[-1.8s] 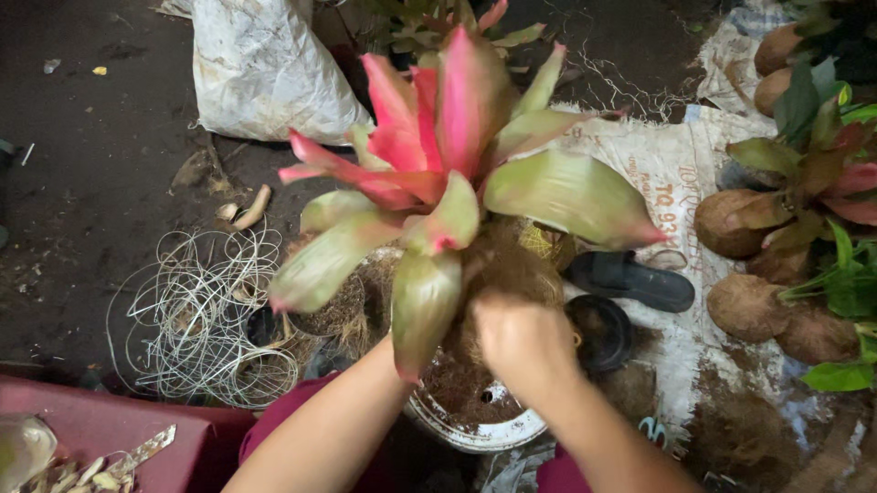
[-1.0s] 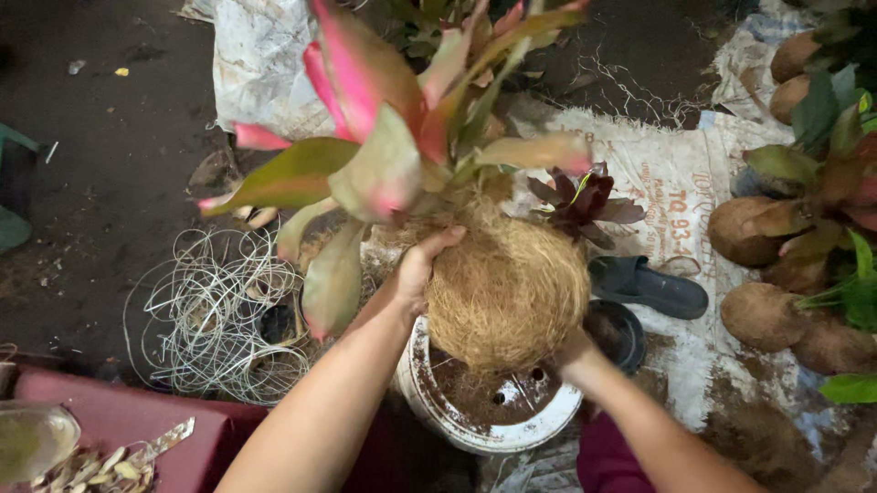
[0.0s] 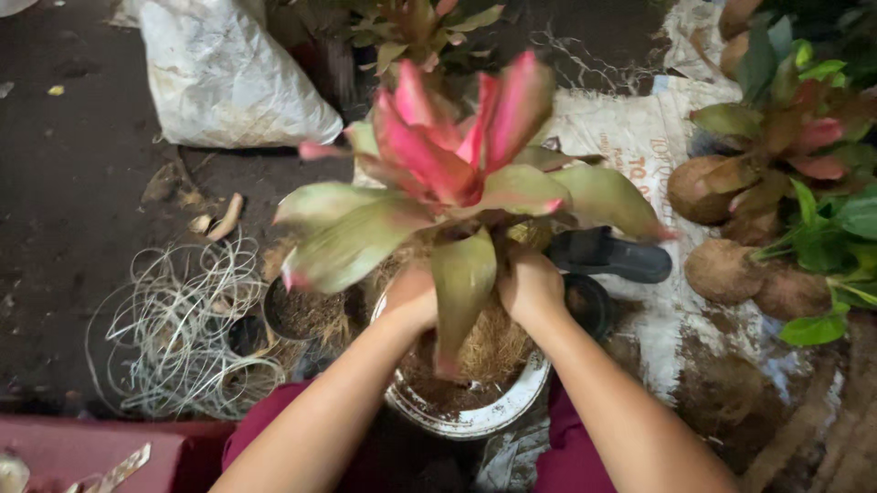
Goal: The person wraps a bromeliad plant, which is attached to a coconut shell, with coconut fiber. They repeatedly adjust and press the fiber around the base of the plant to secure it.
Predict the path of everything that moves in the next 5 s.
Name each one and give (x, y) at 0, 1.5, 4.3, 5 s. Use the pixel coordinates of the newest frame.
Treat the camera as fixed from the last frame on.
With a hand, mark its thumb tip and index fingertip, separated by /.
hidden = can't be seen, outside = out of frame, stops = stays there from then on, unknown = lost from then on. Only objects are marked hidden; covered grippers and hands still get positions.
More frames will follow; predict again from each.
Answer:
pink and green bromeliad with coconut fiber ball: (463, 226) (438, 232) (459, 227) (438, 243)
left hand: (474, 285)/(461, 264) (462, 270)/(455, 257) (446, 318)/(444, 271) (437, 331)/(453, 270)
right hand: (495, 259)/(498, 249) (464, 275)/(477, 272) unknown

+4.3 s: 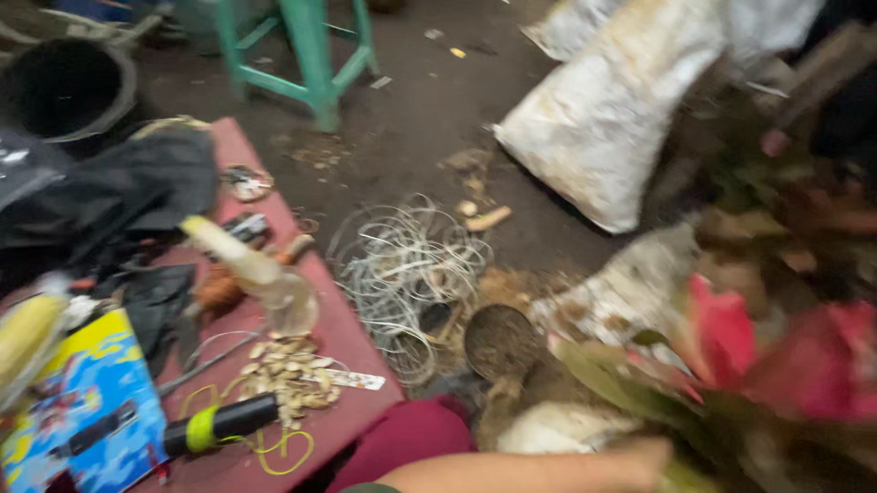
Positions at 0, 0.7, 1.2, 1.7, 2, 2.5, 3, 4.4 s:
pink and green bromeliad with coconut fiber ball: (726, 397) (716, 407) (663, 409) (738, 413) (734, 405) (728, 402) (692, 356) (741, 398)
left hand: (641, 461)/(667, 416) (657, 485)/(709, 443) outside/(704, 468) (707, 447)/(715, 410) (725, 426)/(740, 402) (716, 411)/(720, 388) (690, 368)/(689, 347) (745, 412)/(746, 396)

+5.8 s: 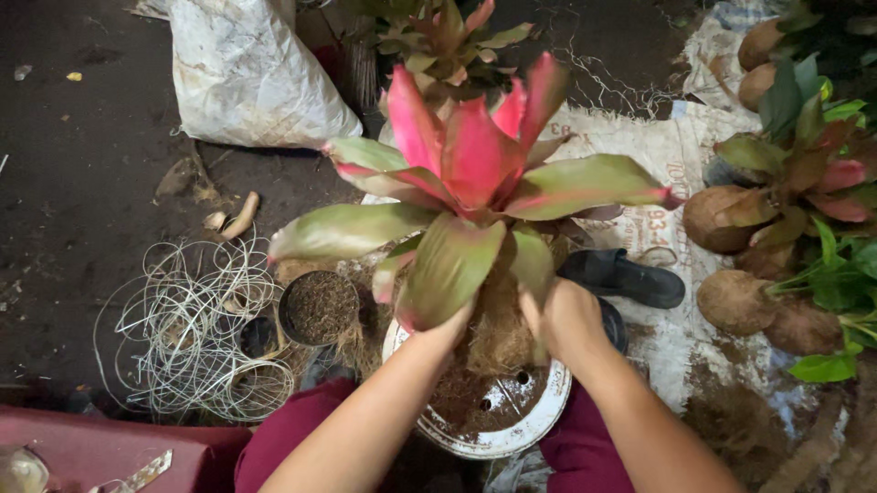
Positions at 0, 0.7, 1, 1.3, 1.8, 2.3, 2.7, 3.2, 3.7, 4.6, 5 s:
pink and green bromeliad with coconut fiber ball: (482, 230) (498, 242) (497, 240) (505, 243) (434, 211) (432, 227) (461, 236) (479, 238) (450, 224) (474, 235) (479, 238)
left hand: (500, 258)/(480, 228) (513, 290)/(513, 252) (527, 292)/(522, 256) (499, 284)/(496, 249) (449, 261)/(444, 232) (458, 242)/(454, 234) (472, 261)/(470, 261) (486, 268)/(484, 256) (464, 245)/(464, 242) (489, 254)/(494, 243) (489, 263)/(490, 227)
right hand: (526, 296)/(526, 285) (520, 303)/(526, 301) (543, 309)/(542, 305) (586, 313)/(581, 304) (575, 312)/(568, 310) (457, 382)/(452, 374) (477, 347)/(479, 344) (484, 353)/(486, 354) (474, 347)/(476, 345) (487, 326)/(487, 324) (513, 313)/(518, 313)

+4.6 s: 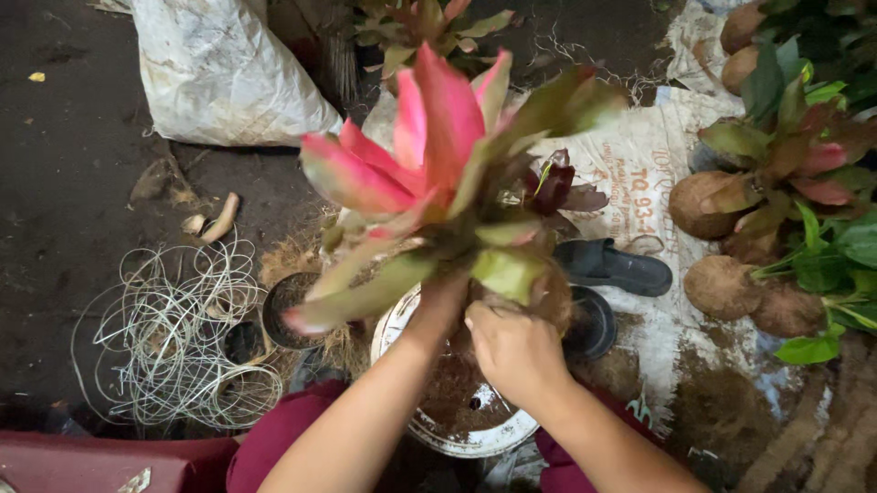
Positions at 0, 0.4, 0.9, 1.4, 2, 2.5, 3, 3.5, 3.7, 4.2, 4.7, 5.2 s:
pink and green bromeliad with coconut fiber ball: (463, 233) (467, 237) (468, 234) (464, 233) (401, 203) (330, 201) (303, 207) (327, 209) (330, 210) (353, 234) (425, 251) (458, 242)
left hand: (479, 252)/(484, 240) (478, 262)/(477, 225) (462, 247)/(469, 221) (466, 250)/(477, 221) (427, 260)/(429, 208) (350, 230)/(362, 212) (316, 241)/(336, 212) (328, 234)/(359, 215) (335, 235)/(370, 219) (356, 272)/(383, 238) (388, 296)/(417, 278) (473, 284)/(466, 267)
right hand: (477, 327)/(477, 325) (504, 312)/(509, 312) (505, 309)/(510, 309) (496, 311)/(505, 312) (447, 371)/(443, 391) (488, 341)/(473, 336) (638, 293)/(623, 293) (456, 394)/(464, 361) (442, 399)/(449, 423) (500, 341)/(489, 326) (520, 296)/(508, 284) (492, 277)/(493, 269)

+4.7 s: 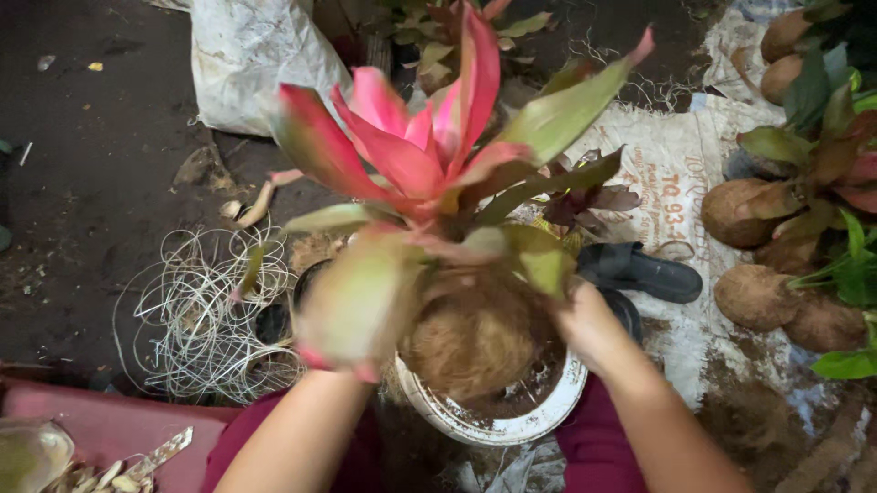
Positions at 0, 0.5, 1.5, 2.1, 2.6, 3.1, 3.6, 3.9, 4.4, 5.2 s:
pink and green bromeliad with coconut fiber ball: (452, 240) (483, 234) (473, 210) (402, 199) (434, 227) (476, 233) (489, 229) (508, 244) (469, 229) (428, 230)
left hand: (416, 280)/(443, 266) (496, 274)/(489, 258) (481, 257)/(484, 246) (425, 217)/(442, 220) (432, 258)/(437, 238) (483, 278)/(478, 263) (491, 272)/(486, 247) (492, 269)/(496, 247) (477, 250)/(477, 233) (433, 253)/(438, 234)
right hand: (542, 288)/(529, 277) (514, 270)/(514, 263) (511, 280)/(517, 274) (475, 353)/(472, 368) (547, 298)/(538, 292) (521, 288)/(520, 261) (520, 278)/(522, 259) (530, 262)/(533, 239) (527, 312)/(520, 288) (549, 265)/(542, 274)

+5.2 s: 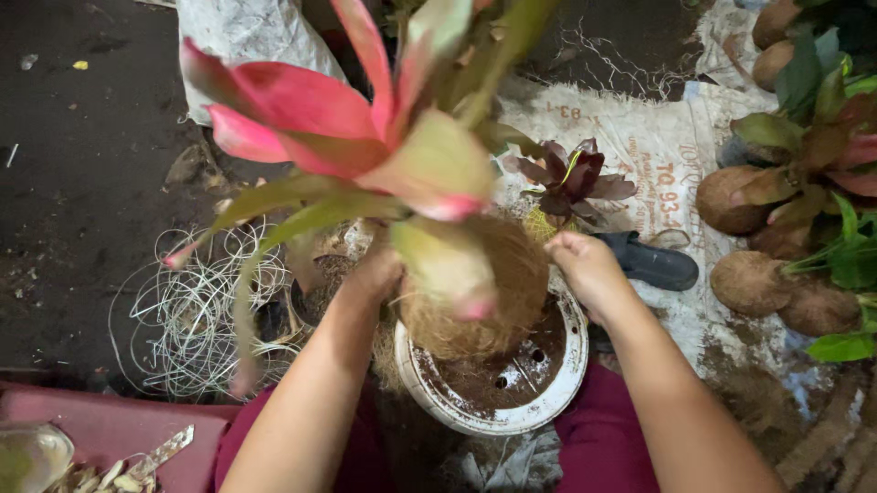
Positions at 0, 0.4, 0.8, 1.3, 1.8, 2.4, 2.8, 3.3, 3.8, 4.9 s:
pink and green bromeliad with coconut fiber ball: (425, 212) (464, 217) (409, 189) (434, 197) (473, 215) (421, 184) (446, 203) (489, 217) (481, 210) (447, 209)
left hand: (430, 235)/(435, 216) (471, 250)/(471, 226) (430, 209)/(423, 195) (431, 224)/(446, 212) (464, 238)/(470, 228) (417, 205)/(440, 201) (445, 236)/(448, 224) (480, 241)/(477, 222) (485, 235)/(480, 213) (446, 244)/(445, 216)
right hand: (547, 247)/(541, 255) (499, 250)/(493, 216) (473, 328)/(471, 339) (553, 246)/(545, 253) (502, 264)/(506, 256) (529, 273)/(514, 264) (569, 232)/(560, 239) (518, 243)/(508, 236) (523, 283)/(514, 287) (526, 250)/(522, 235)

